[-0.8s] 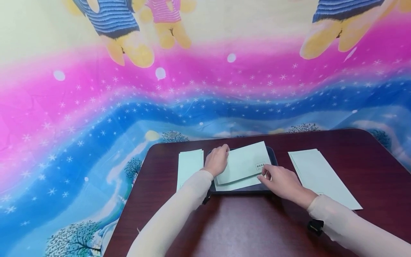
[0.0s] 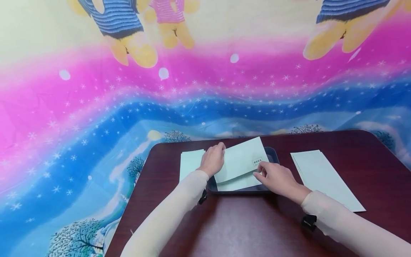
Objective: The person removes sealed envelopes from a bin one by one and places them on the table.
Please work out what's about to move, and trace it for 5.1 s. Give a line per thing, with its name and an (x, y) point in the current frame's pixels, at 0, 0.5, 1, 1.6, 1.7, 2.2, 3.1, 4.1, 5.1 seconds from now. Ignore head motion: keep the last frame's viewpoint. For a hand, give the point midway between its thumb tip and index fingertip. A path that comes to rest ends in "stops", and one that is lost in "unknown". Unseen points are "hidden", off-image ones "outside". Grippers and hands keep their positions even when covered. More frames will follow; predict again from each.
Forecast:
pale green envelope: (239, 161) (235, 158) (229, 156) (224, 155) (222, 155) (216, 156) (208, 158) (200, 161) (193, 165)
left hand: (227, 151) (222, 150) (217, 150) (211, 150) (210, 150) (204, 152) (195, 156) (187, 161) (180, 167)
right hand: (259, 175) (258, 173) (254, 172) (252, 172) (252, 172) (252, 172) (246, 174) (238, 173) (231, 174)

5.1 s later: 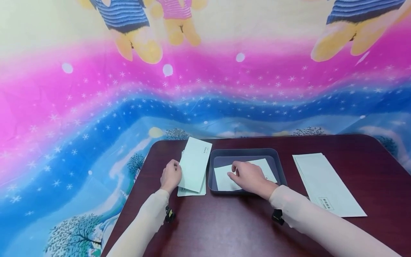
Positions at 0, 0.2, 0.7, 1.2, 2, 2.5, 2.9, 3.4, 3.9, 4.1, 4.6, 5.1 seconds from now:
pale green envelope: (195, 164) (193, 165) (192, 168) (192, 168) (192, 170) stops
left hand: (181, 166) (180, 168) (180, 170) (180, 172) (180, 174) (180, 177) (179, 177) (184, 171) (193, 167) (197, 167) (206, 167) (215, 168)
right hand: (233, 174) (231, 175) (230, 177) (230, 177) (224, 178) (223, 179) (225, 178) (232, 177) (239, 175) (241, 174) (244, 172) (245, 172)

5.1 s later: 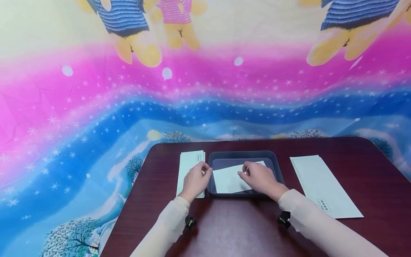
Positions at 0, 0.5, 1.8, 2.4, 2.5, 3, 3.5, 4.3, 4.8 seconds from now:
pale green envelope: (241, 177) (241, 177) (241, 177) (242, 177) (242, 177) (244, 177) (247, 178) (250, 174) (252, 172)
left hand: (213, 170) (221, 171) (230, 172) (233, 174) (233, 175) (235, 176) (236, 176) (234, 172) (235, 168)
right hand: (243, 174) (245, 174) (244, 172) (245, 173) (245, 174) (248, 172) (251, 171) (254, 163) (256, 159)

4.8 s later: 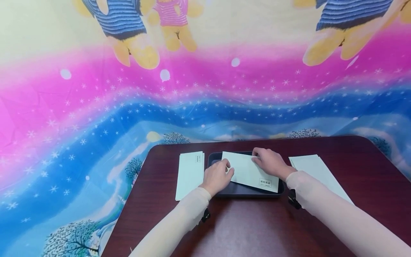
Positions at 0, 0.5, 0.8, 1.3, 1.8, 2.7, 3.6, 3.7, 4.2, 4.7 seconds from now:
pale green envelope: (250, 172) (252, 170) (253, 169) (256, 166) (261, 166) (272, 168) (281, 167) (283, 167) (289, 168) (298, 170)
left hand: (234, 168) (234, 167) (235, 167) (236, 165) (239, 164) (246, 165) (255, 165) (256, 166) (258, 168) (261, 169)
right hand: (254, 160) (256, 158) (258, 157) (262, 154) (267, 153) (279, 154) (291, 153) (294, 154) (302, 155) (312, 157)

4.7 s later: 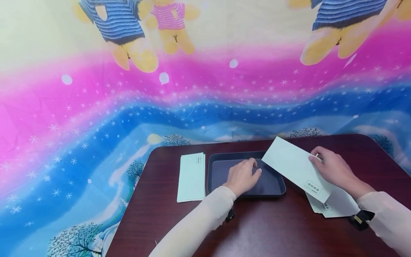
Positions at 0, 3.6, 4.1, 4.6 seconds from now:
pale green envelope: (298, 169) hidden (326, 183) (326, 184)
left hand: (262, 169) (279, 180) (279, 180) unknown

